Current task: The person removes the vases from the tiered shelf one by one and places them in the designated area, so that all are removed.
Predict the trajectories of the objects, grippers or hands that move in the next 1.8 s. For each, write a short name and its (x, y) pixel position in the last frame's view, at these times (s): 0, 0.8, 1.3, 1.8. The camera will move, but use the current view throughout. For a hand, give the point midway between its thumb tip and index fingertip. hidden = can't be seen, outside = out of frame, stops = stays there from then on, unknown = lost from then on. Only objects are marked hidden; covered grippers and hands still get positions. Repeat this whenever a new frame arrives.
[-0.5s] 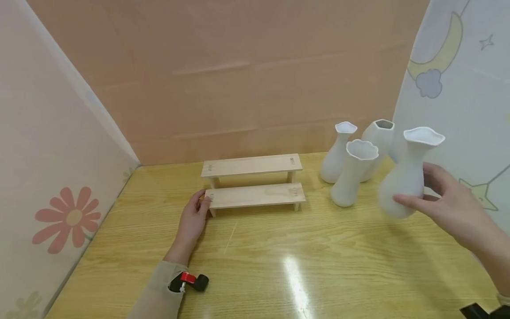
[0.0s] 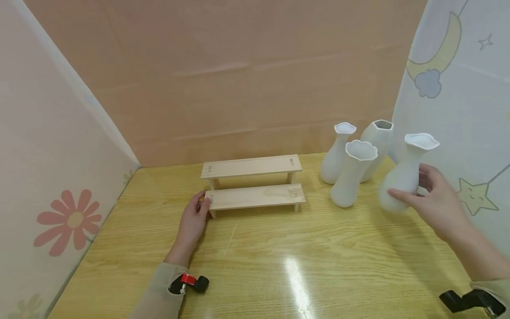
white bulbous vase with flared rim: (405, 174) (394, 179) stops
right hand: (410, 176) (400, 180) (398, 180) (399, 175)

